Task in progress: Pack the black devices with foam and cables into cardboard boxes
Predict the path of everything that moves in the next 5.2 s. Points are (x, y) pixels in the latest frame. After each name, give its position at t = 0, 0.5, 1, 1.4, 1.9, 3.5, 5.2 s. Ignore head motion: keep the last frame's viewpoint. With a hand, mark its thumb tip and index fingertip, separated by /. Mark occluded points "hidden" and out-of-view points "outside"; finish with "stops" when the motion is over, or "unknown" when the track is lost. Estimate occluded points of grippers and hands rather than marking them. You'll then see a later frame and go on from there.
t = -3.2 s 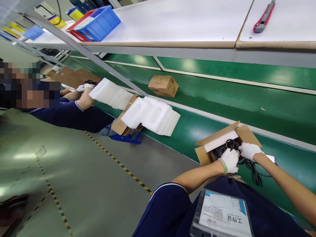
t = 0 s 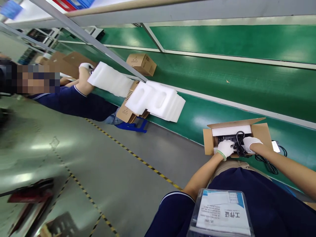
brown cardboard box with printed lid: (236, 140) (236, 140) (233, 139) (235, 138) (245, 142) (228, 148) (234, 142)
black device with coiled cable: (236, 144) (237, 145) (234, 143) (237, 142) (248, 147) (229, 145) (229, 145)
black power adapter with cord: (276, 147) (276, 147) (276, 147) (268, 147) (303, 170) (222, 145) (230, 141)
left hand: (233, 149)/(234, 146) (233, 149)/(234, 147) (232, 150)/(234, 146) (232, 148)/(234, 144) (264, 158)/(261, 143) (207, 153)/(208, 144) (210, 144)/(201, 138)
right hand: (245, 149)/(245, 147) (250, 148)/(247, 146) (244, 143)/(246, 143) (285, 154)/(275, 143) (308, 181)/(311, 167) (218, 146)/(216, 145) (225, 144)/(229, 136)

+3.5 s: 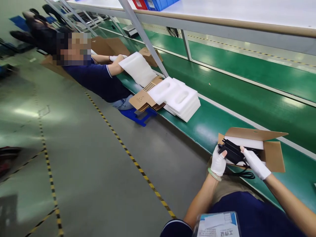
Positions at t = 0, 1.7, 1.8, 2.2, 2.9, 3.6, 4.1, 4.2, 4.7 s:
black power adapter with cord: (233, 152) (235, 151) (230, 148) (227, 151) (227, 151) (225, 150) hidden hidden hidden
left hand: (226, 151)/(225, 145) (223, 147)/(213, 140) unknown
right hand: (239, 148)/(233, 148) (237, 151)/(240, 146) (233, 151)/(235, 145) (229, 153)/(229, 149) (230, 151)/(233, 150) (223, 153)/(221, 150) (253, 188)/(249, 186) (256, 177)/(252, 175) (259, 162)/(255, 161)

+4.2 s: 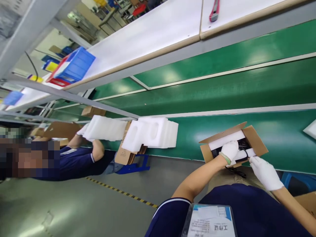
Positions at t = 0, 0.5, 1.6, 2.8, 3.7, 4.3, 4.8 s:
black device with coiled cable: (237, 146) (236, 147) (229, 152) (236, 146) (237, 144) (233, 147) (232, 150)
left hand: (238, 149)/(235, 146) (235, 147)/(235, 148) (238, 157)/(238, 152) (234, 159)/(231, 154) (228, 158)/(228, 150) (228, 152)/(227, 153) (225, 161)/(224, 159)
right hand: (251, 163)/(248, 162) (247, 148)/(245, 147) (241, 147)/(243, 150) (235, 173)/(233, 171) (235, 154)/(230, 150) (239, 146)/(236, 144) (233, 152)/(230, 151)

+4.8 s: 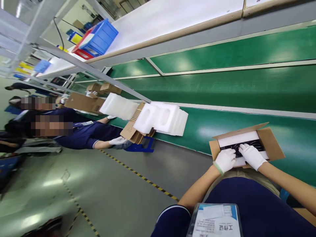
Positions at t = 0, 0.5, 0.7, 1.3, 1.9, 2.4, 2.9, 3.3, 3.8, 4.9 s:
brown cardboard box with printed lid: (243, 147) (244, 146) (245, 145) (244, 145) (248, 152) (248, 150) (248, 150) (248, 149) stops
black device with coiled cable: (242, 148) (250, 145) (251, 145) hidden hidden hidden hidden hidden hidden hidden
left hand: (233, 158)/(233, 156) (245, 159)/(247, 147) (245, 155)/(248, 147) (253, 156)/(254, 148) (227, 160)/(225, 153) (234, 165)/(227, 154) (235, 164)/(229, 158) (234, 165)/(228, 155) (238, 164)/(235, 156) (248, 165)/(239, 156)

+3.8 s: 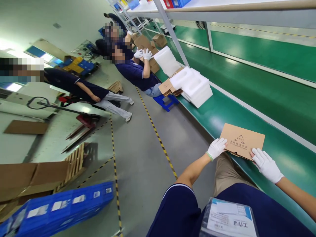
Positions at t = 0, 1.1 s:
left hand: (225, 150)/(227, 144) (233, 157)/(230, 146)
right hand: (255, 161)/(250, 154) (237, 156)/(236, 153)

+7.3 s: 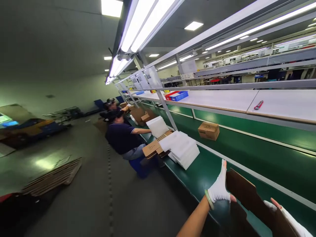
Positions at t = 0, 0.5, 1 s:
brown cardboard box with open flaps: (252, 205) (265, 205) (267, 196)
left hand: (235, 204)/(224, 161) (238, 185)/(233, 158) (235, 165)/(235, 156)

